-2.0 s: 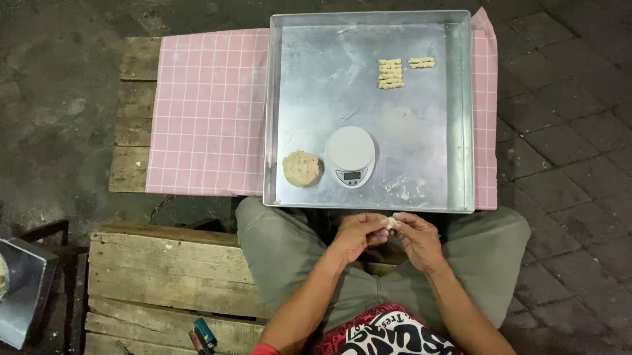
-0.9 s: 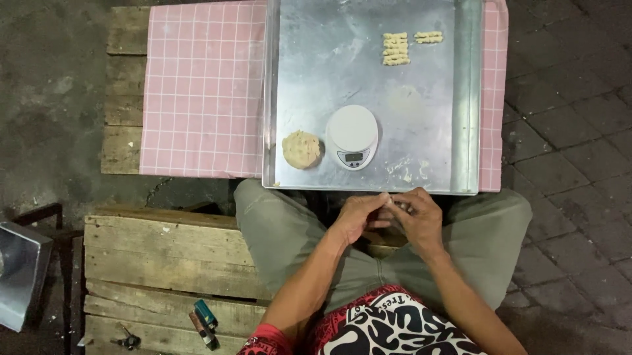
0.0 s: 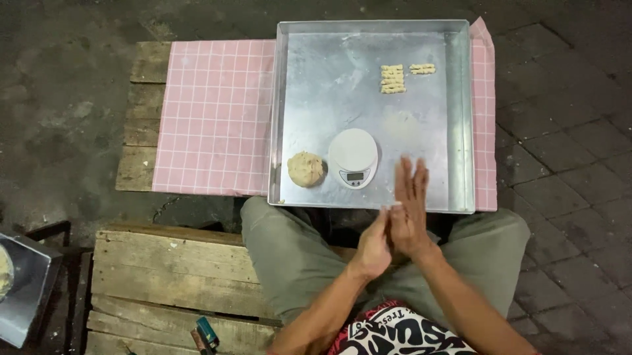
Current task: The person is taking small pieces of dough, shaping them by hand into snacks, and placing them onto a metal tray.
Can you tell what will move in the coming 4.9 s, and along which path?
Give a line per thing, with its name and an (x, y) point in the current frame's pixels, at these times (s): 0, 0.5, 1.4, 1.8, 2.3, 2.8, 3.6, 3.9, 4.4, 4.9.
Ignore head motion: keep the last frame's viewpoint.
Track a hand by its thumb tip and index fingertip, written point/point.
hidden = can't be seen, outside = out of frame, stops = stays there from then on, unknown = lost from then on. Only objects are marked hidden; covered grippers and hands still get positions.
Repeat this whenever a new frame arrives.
left hand: (383, 214)/(396, 206) (379, 200)/(391, 203) (410, 176)/(414, 170) (409, 165)/(408, 148) (453, 116)/(442, 86) (443, 171)/(429, 141) (451, 139)/(436, 108) (454, 115)/(439, 84) (457, 103)/(441, 70) (454, 132)/(443, 99)
right hand: (392, 202)/(399, 162) (359, 237)/(360, 196) (462, 149)/(491, 142) (465, 147)/(490, 143) (467, 147)/(491, 141) (467, 147)/(489, 142) (465, 148)/(487, 144) stops

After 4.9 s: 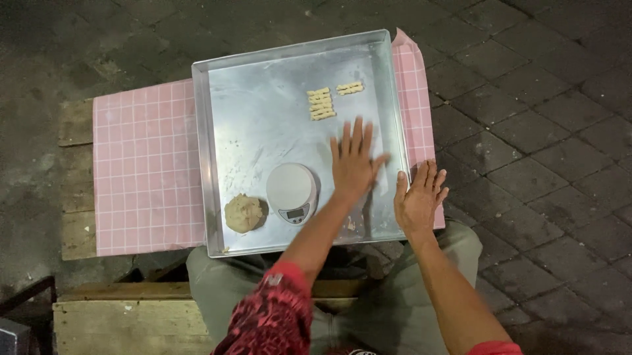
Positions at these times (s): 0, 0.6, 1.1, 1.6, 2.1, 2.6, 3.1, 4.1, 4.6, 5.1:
small dough piece: hidden (347, 146) (345, 157) (351, 218) (332, 241) (320, 246) stops
left hand: (389, 153)/(370, 122) (345, 156)/(339, 144) (339, 162)/(339, 158) (344, 222)/(345, 218) (324, 244)/(323, 230) (318, 247)/(315, 232) (306, 240)/(309, 235) (322, 247)/(323, 240) (317, 244)/(320, 238) (322, 242)/(323, 237)
right hand: (401, 174)/(423, 163) (401, 175)/(424, 165) (374, 204)/(374, 199) (355, 212)/(357, 207) (344, 237)/(347, 229) (331, 244)/(335, 238) (331, 245)/(332, 241) (334, 245)/(334, 241) (322, 250)/(327, 237) (324, 252)/(329, 237)

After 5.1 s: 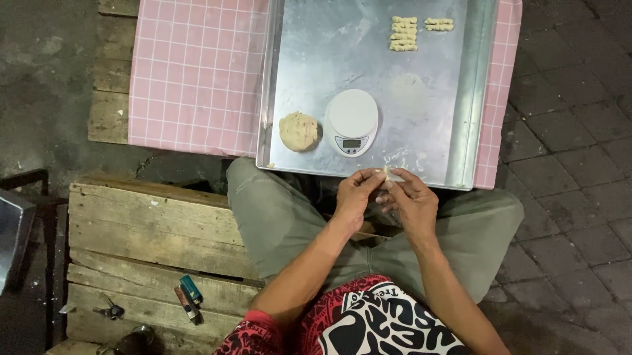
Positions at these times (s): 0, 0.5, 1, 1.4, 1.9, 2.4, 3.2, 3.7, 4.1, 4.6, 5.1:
small dough piece: (388, 175) (386, 177) (386, 179) (388, 177) (395, 166) (431, 50) (435, 33) stops
left hand: (383, 174)/(382, 171) (383, 173)/(379, 169) (384, 171)/(380, 168) (376, 174)/(374, 165) (373, 165)/(374, 163) (374, 165)/(378, 168) (375, 168)/(380, 168) (372, 168)/(373, 168) (298, 140)/(288, 129) (304, 126)/(295, 127) (299, 134)/(301, 123)
right hand: (388, 182)/(392, 171) (389, 181)/(388, 173) (389, 181)/(387, 172) (389, 184)/(393, 175) (400, 172)/(405, 166) (438, 55)/(440, 47) (432, 57)/(431, 42) (429, 78)/(436, 59) (401, 155)/(413, 140) (400, 160)/(410, 149) (399, 158)/(408, 147)

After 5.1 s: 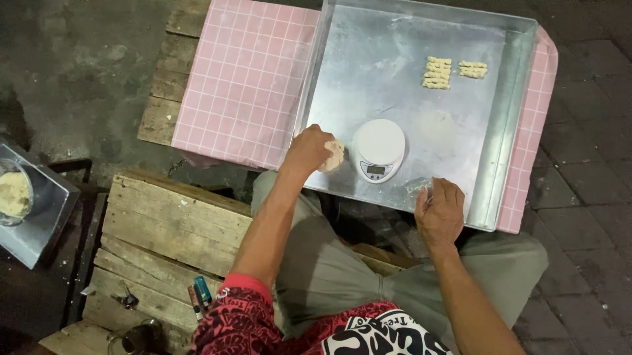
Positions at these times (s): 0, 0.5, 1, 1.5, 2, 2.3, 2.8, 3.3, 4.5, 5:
small dough piece: hidden (320, 141) (352, 145) (386, 146) (396, 213) (398, 231) (399, 224) stops
left hand: (328, 153)/(331, 143) (325, 151)/(324, 139) (356, 150)/(350, 137) (377, 146)/(379, 132) (394, 216)/(397, 207) (394, 226)/(398, 227) (397, 222)/(399, 217) (395, 221)/(401, 220) (397, 214)/(398, 215) (394, 213)/(396, 219)
right hand: (424, 188)/(434, 179) (423, 189)/(433, 181) (423, 189)/(432, 181) (424, 188)/(435, 182) (400, 216)/(403, 211) (403, 233)/(399, 227) (397, 227)/(398, 216) (399, 228)/(399, 218) (402, 222)/(407, 212) (400, 224)/(405, 214)

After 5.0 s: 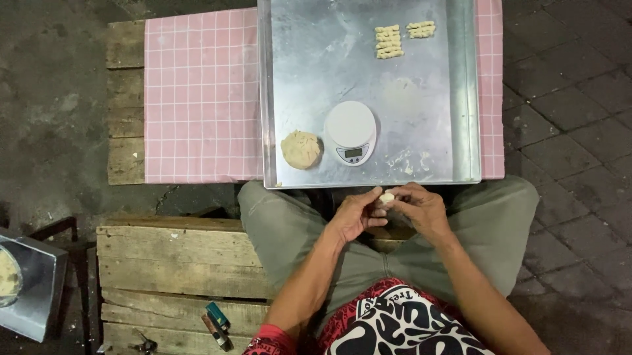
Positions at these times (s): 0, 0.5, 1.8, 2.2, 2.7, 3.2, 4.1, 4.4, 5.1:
small dough piece: (386, 198) (389, 194) (409, 180) (397, 167) (410, 139) hidden hidden hidden hidden
left hand: (381, 192)/(385, 198) (384, 189)/(384, 191) (403, 190)/(409, 180) (406, 171)/(403, 168) (410, 140)/(412, 131) (448, 114)/(439, 82) (462, 82)/(445, 46) (460, 102)/(440, 66) (463, 115)/(445, 77)
right hand: (388, 202)/(391, 191) (382, 199)/(387, 190) (405, 187)/(412, 138) (451, 135)/(470, 98) (469, 111)/(499, 106) (469, 113)/(500, 102) (472, 112)/(499, 104) stops

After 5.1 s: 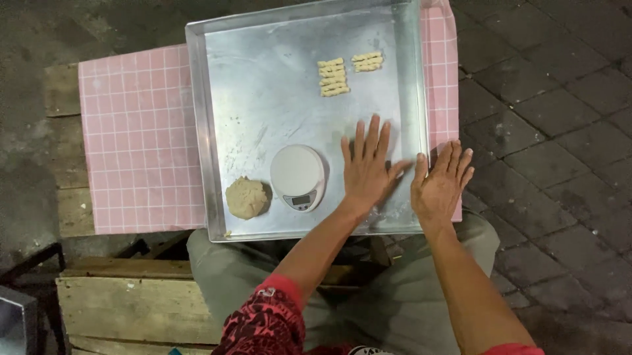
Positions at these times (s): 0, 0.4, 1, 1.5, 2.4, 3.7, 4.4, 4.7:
small dough piece: hidden hidden hidden hidden (366, 161) (352, 229) (339, 235) (339, 236)
left hand: (410, 157)/(388, 117) (411, 102)/(383, 67) (409, 107)/(382, 72) (407, 106)/(376, 71) (401, 206)/(377, 169) (338, 238)/(335, 227) (332, 244)/(332, 234) (331, 245)/(330, 234)
right hand: (420, 155)/(449, 144) (421, 156)/(449, 145) (423, 157)/(451, 142) (423, 158)/(448, 144) (422, 158)/(444, 147) (356, 229)/(362, 221) (347, 240)/(352, 230) (342, 242)/(347, 232)

